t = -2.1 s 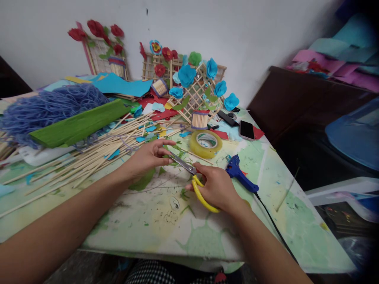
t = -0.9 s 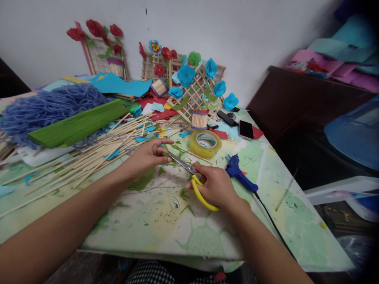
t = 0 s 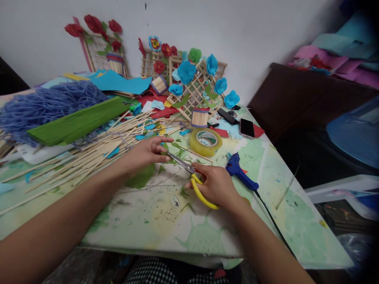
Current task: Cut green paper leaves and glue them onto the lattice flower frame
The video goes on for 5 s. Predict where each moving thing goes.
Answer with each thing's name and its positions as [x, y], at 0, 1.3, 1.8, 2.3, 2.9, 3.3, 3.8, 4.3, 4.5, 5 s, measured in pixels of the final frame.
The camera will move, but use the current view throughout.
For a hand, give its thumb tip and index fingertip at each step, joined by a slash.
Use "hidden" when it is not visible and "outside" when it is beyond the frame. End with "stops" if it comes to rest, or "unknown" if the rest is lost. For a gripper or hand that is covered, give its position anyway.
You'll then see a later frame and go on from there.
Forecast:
red and yellow handled scissors: [192, 170] [192, 170] [192, 170] [194, 169] [188, 182] stops
small green paper leaf: [165, 147] [165, 148] [165, 148] [165, 145] [151, 134] [151, 132] [162, 140] [171, 146] [172, 147] [176, 148]
small green paper leaf: hidden hidden hidden hidden hidden hidden [175, 146] [177, 146] [180, 149] [183, 148]
left hand: [172, 160]/[174, 141] [170, 158]/[173, 141] [170, 160]/[174, 141] [166, 148]/[166, 137] [155, 132]/[151, 130] [155, 135]/[148, 130] [162, 141]/[159, 136] [173, 152]/[169, 149] [173, 153]/[170, 149] [177, 153]/[175, 150]
right hand: [187, 181]/[191, 168] [187, 180]/[193, 173] [187, 181]/[191, 173] [191, 181]/[196, 169] [195, 172]/[197, 170] [165, 148]/[166, 146] [177, 143]/[178, 142] [172, 150]/[178, 155] [173, 150]/[179, 155] [178, 149]/[182, 151]

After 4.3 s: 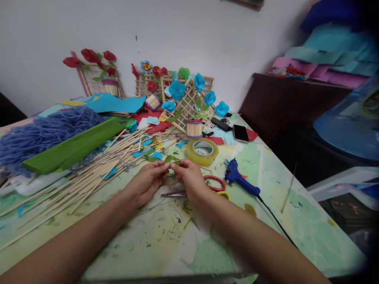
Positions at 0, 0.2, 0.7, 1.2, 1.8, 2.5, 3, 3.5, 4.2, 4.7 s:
small green paper leaf: [168, 160] [170, 161] [174, 162] [170, 164] [167, 163] [168, 164] [167, 165] [169, 167] [172, 169] [174, 170]
small green paper leaf: [175, 159] [177, 162] [180, 161] [175, 166] [175, 161] [177, 162] [178, 165] [176, 169] [183, 169] [185, 174]
left hand: [171, 166]/[167, 163] [171, 166]/[168, 164] [175, 167]/[172, 164] [174, 167]/[170, 164] [171, 167]/[167, 165] [173, 168]/[168, 166] [175, 169]/[168, 157] [180, 180]/[174, 160] [179, 175]/[174, 160] [174, 169]/[172, 161]
right hand: [170, 164]/[176, 168] [171, 164]/[177, 169] [175, 162]/[180, 164] [173, 167]/[175, 167] [173, 164]/[179, 171] [173, 164]/[180, 172] [184, 156]/[183, 164] [172, 171]/[176, 173] [178, 175]/[178, 176] [185, 173]/[182, 177]

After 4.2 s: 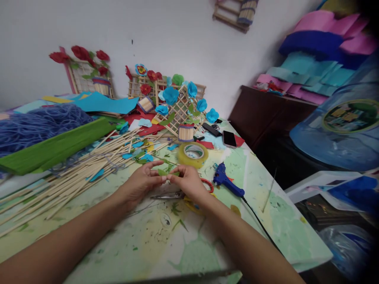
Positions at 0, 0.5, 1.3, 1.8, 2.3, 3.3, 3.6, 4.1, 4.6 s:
blue hot glue gun: [226, 181] [226, 181] [223, 176] [202, 183] [189, 197] stops
left hand: [169, 177]/[165, 162] [164, 171]/[163, 164] [161, 166]/[158, 162] [165, 171]/[162, 167] [165, 171]/[163, 167] [167, 173]/[164, 169] stops
right hand: [168, 177]/[168, 178] [176, 176]/[173, 180] [226, 184]/[227, 181] [199, 189]/[205, 189] [188, 205]/[193, 203] [185, 201]/[195, 202] stops

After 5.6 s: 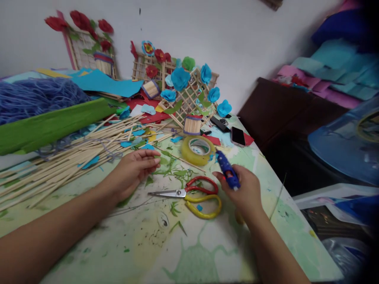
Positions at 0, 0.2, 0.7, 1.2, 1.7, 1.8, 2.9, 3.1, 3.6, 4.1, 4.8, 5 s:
blue hot glue gun: [227, 170] [236, 164] [226, 169] [231, 176] stops
small green paper leaf: [164, 161] [147, 139] [153, 150] [158, 154] [160, 160] [161, 163] [166, 166] [165, 166] [165, 166] [163, 165] [165, 164] [168, 158]
small green paper leaf: hidden hidden hidden [178, 168] [170, 163] [171, 166] [170, 167] [170, 168] [171, 168] [169, 168] [175, 164] [178, 161]
left hand: [162, 160]/[158, 153] [148, 144]/[143, 136] [156, 153]/[151, 142] [155, 154]/[154, 146] [161, 160]/[158, 151] [164, 162]/[159, 153] [168, 168]/[164, 157] [168, 168]/[164, 157] [169, 169]/[164, 158] [168, 170]/[163, 156] [168, 166]/[164, 153] [163, 158]/[162, 154]
right hand: [214, 173]/[231, 181] [224, 169]/[238, 173] [221, 171]/[219, 164] [187, 174]/[184, 174] [178, 162]/[174, 166] [178, 164]/[174, 168] [174, 168]/[172, 169] [174, 169]/[172, 170] [174, 170]/[172, 170] [173, 163]/[175, 169] [173, 171]/[174, 171] [175, 167]/[176, 167]

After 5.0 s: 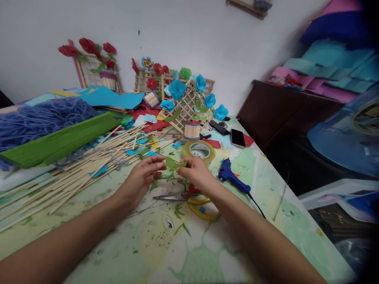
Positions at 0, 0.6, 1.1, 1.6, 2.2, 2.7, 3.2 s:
small green paper leaf: [169, 163] [169, 163] [168, 167] [166, 167] [165, 164] [169, 167] [168, 181]
small green paper leaf: [179, 165] [179, 166] [175, 167] [176, 166] [173, 160] [174, 164] [178, 177]
left hand: [165, 163]/[165, 159] [172, 171]/[169, 172] [172, 172]/[167, 175] [172, 173]/[170, 174] [169, 168]/[168, 168] [165, 172]/[170, 172] [158, 176]/[164, 180]
right hand: [177, 171]/[177, 171] [175, 172]/[176, 172] [175, 168]/[179, 175] [185, 146]/[181, 167] [173, 168]/[175, 173] [178, 170]/[177, 174] [225, 140]/[226, 145]

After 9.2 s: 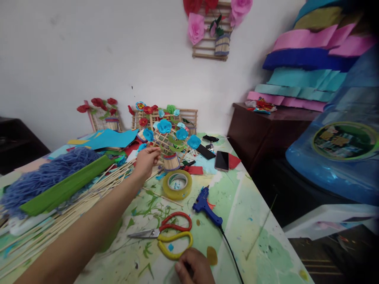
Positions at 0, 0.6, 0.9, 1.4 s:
small green paper leaf: [160, 150] [157, 191] [154, 195] [162, 177]
small green paper leaf: [167, 150] [167, 197] [162, 197] [170, 180]
left hand: [161, 153]/[162, 156] [164, 195]/[161, 192] [162, 196]/[159, 193] [160, 189]/[163, 185]
right hand: [178, 263]/[180, 271] [170, 191]/[184, 180] [161, 191]/[177, 178] [169, 180]/[188, 170]

